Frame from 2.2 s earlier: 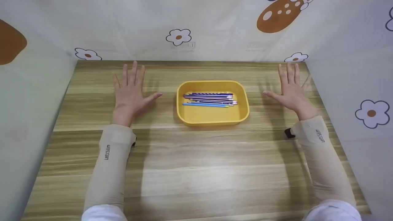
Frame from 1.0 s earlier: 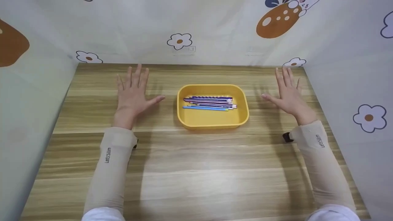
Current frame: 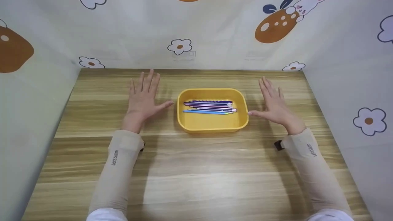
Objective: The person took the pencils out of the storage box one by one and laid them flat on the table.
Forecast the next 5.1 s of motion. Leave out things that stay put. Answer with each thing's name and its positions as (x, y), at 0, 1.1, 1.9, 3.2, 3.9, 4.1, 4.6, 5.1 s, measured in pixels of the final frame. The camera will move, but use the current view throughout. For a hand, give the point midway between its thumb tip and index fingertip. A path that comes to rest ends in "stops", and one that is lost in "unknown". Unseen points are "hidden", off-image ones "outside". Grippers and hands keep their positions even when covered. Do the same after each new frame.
right hand: (252, 98) (235, 108) (233, 111) stops

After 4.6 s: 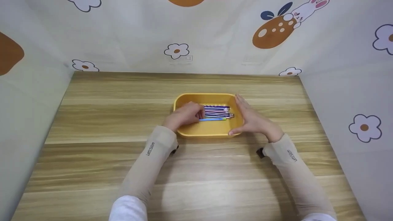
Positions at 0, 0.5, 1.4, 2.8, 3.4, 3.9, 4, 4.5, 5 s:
light blue pencil with green end: (203, 120) (205, 122) (209, 121) (201, 105) (166, 104) (150, 108) (148, 110) (141, 114) (138, 116)
left hand: (198, 121) (203, 124) (204, 123) (196, 108) (163, 106) (146, 111) (144, 113) (137, 116) (135, 118)

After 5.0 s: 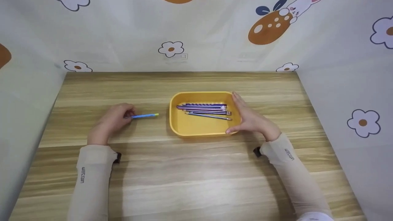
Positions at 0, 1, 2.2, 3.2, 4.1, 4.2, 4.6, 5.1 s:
left hand: (130, 119) (135, 120) (150, 112) (168, 105) (191, 108) (194, 109) (202, 113) (205, 117)

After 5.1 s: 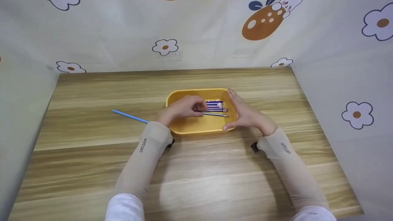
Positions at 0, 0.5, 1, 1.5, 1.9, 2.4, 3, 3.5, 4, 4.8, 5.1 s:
dark teal pencil with eraser: (204, 114) (204, 114) (205, 114) (205, 114) (204, 115) (203, 118) (203, 113) (202, 109) (201, 104) (199, 100) (195, 98)
left hand: (202, 115) (203, 117) (201, 116) (200, 116) (199, 115) (198, 118) (197, 114) (195, 108) (194, 106) (191, 102) (187, 101)

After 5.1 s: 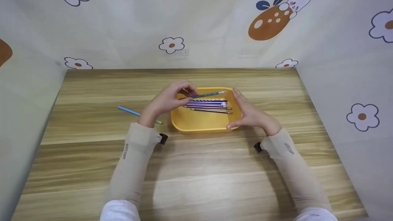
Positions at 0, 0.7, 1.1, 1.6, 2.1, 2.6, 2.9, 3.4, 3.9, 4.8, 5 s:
dark teal pencil with eraser: (200, 96) (175, 90) (160, 91) (147, 95) (141, 98) (145, 103) (146, 105) (149, 108) stops
left hand: (192, 99) (170, 93) (155, 94) (140, 97) (132, 100) (137, 105) (139, 106) (143, 108) (142, 107) (146, 106) (148, 104)

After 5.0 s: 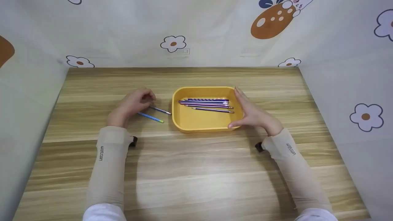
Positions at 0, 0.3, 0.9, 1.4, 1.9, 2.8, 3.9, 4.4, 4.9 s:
left hand: (150, 103) (153, 102) (162, 97) (169, 98) (178, 98) (190, 102) (204, 110) stops

